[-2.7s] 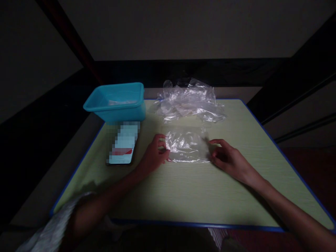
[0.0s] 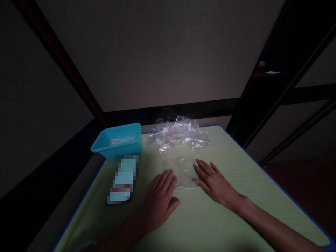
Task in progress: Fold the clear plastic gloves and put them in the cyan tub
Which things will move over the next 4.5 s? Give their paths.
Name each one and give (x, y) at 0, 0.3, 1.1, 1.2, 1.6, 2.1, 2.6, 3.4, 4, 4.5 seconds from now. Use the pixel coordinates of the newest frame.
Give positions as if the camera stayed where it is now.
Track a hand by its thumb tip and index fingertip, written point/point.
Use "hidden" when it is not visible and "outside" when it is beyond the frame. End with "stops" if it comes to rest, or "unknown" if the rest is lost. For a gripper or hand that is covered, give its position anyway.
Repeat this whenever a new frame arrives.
clear plastic glove: (181, 173) (182, 172) (182, 170) (182, 171) (183, 172) (182, 172) (184, 172) (183, 200) (185, 195) (175, 198)
left hand: (177, 200)/(179, 180) (177, 200)/(180, 178) (185, 225)/(186, 184) (184, 227)/(186, 184) (175, 213)/(181, 184) (176, 202)/(180, 183) (170, 185)/(175, 188) (168, 182)/(163, 182) (166, 194)/(165, 174) (157, 172)/(154, 158)
right hand: (195, 181)/(193, 166) (195, 181)/(193, 166) (194, 220)/(181, 183) (195, 222)/(182, 185) (201, 194)/(188, 181) (203, 183)/(190, 181) (199, 175)/(195, 178) (189, 179)/(191, 171) (194, 174)/(197, 169) (194, 198)/(193, 195)

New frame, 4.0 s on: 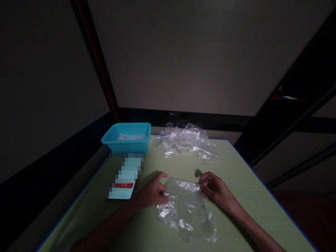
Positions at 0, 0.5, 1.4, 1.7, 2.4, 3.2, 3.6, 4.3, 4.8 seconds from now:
clear plastic glove: (186, 206) (176, 207) (175, 208) (175, 204) (177, 198) (179, 194) (178, 193) (178, 192) (178, 187)
left hand: (166, 201)/(168, 180) (161, 175)/(160, 161) (157, 175)/(161, 169) (156, 175)/(159, 168) (169, 211)/(171, 208) (169, 219)/(175, 209) (175, 225)/(180, 207) (177, 228)/(180, 207) (173, 204)/(177, 208)
right hand: (199, 186)/(202, 181) (197, 212)/(196, 208) (190, 214)/(181, 185) (189, 213)/(182, 185) (199, 223)/(198, 220) (197, 220)/(201, 224) (196, 216)/(202, 227) (197, 215)/(199, 225) (202, 211)/(200, 215)

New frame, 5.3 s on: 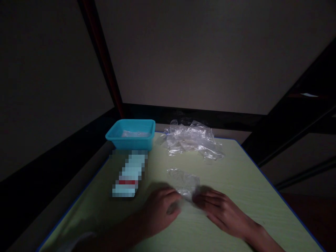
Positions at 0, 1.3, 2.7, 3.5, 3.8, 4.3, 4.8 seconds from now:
left hand: (177, 208)/(183, 202) (166, 189)/(165, 164) (187, 219)/(188, 187) (180, 208)/(192, 193) (173, 196)/(186, 184) (164, 180)/(170, 166) (162, 182)/(172, 173)
right hand: (203, 210)/(193, 208) (205, 186)/(200, 179) (190, 210)/(188, 181) (198, 194)/(192, 175) (203, 189)/(195, 175) (204, 193)/(193, 182) (201, 208)/(189, 200)

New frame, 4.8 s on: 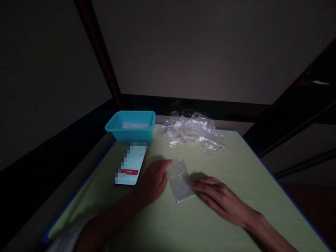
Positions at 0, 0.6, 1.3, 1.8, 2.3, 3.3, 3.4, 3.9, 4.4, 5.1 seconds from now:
clear plastic glove: (181, 181) (179, 180) (181, 181) (182, 183) (185, 183) (185, 181) (185, 181) (187, 182) (187, 182) (184, 183)
left hand: (163, 171)/(173, 163) (176, 186)/(178, 190) (181, 208)/(181, 195) (176, 190)/(181, 189) (176, 189)/(182, 191) (174, 184)/(176, 173) (173, 183)/(174, 169) (181, 198)/(189, 181) (186, 211)/(188, 185) (190, 214)/(189, 183)
right hand: (201, 195)/(190, 188) (195, 198)/(190, 196) (199, 200)/(192, 198) (196, 198)/(188, 193) (195, 194)/(186, 187) (194, 182)/(192, 171) (194, 181)/(193, 167) (192, 178)/(191, 163) (194, 180)/(187, 175) (180, 209)/(180, 176)

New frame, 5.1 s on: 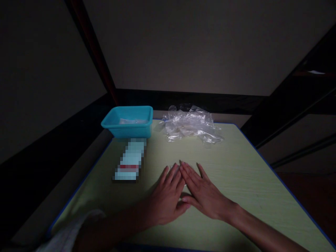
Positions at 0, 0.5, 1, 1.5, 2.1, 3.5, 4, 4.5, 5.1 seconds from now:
left hand: (190, 204)/(188, 175) (184, 210)/(187, 177) (182, 214)/(186, 178) (180, 206)/(180, 170) (178, 195)/(187, 168) (181, 174)/(177, 178) (182, 175)/(177, 177) (182, 174)/(178, 175) (179, 183)/(177, 183)
right hand: (180, 200)/(179, 169) (181, 199)/(180, 167) (182, 199)/(180, 167) (188, 189)/(187, 160) (194, 182)/(186, 180) (195, 176)/(194, 164) (195, 177)/(189, 166) stops

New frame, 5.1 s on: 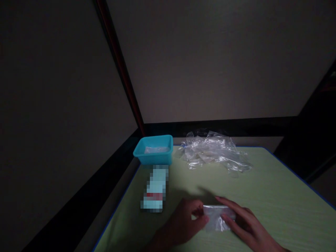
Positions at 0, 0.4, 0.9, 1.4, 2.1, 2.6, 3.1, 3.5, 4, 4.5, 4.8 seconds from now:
clear plastic glove: (217, 218) (216, 222) (220, 217) (220, 214) (220, 213) (220, 212) (229, 210) (228, 183) (195, 166) stops
cyan plastic tub: (154, 150) (154, 150) (154, 150) (154, 150) (154, 150) (155, 151) (172, 150) (188, 162) (194, 169) (195, 170) (196, 171)
left hand: (206, 220)/(203, 220) (203, 219)/(203, 219) (204, 206)/(203, 206) (166, 162)/(164, 163) (155, 160)/(151, 158) (156, 158)/(151, 159) (164, 158)/(161, 159) (171, 165)/(170, 163) (175, 169)/(175, 167) (177, 170)/(177, 167) (176, 170)/(177, 169)
right hand: (223, 217)/(213, 199) (223, 222)/(212, 203) (225, 216)/(214, 199) (224, 212)/(216, 197) (224, 211)/(217, 197) (223, 209)/(218, 195) (232, 206)/(226, 192) (230, 177)/(226, 169) (196, 163)/(196, 167) (197, 162)/(193, 170) (199, 168)/(197, 172)

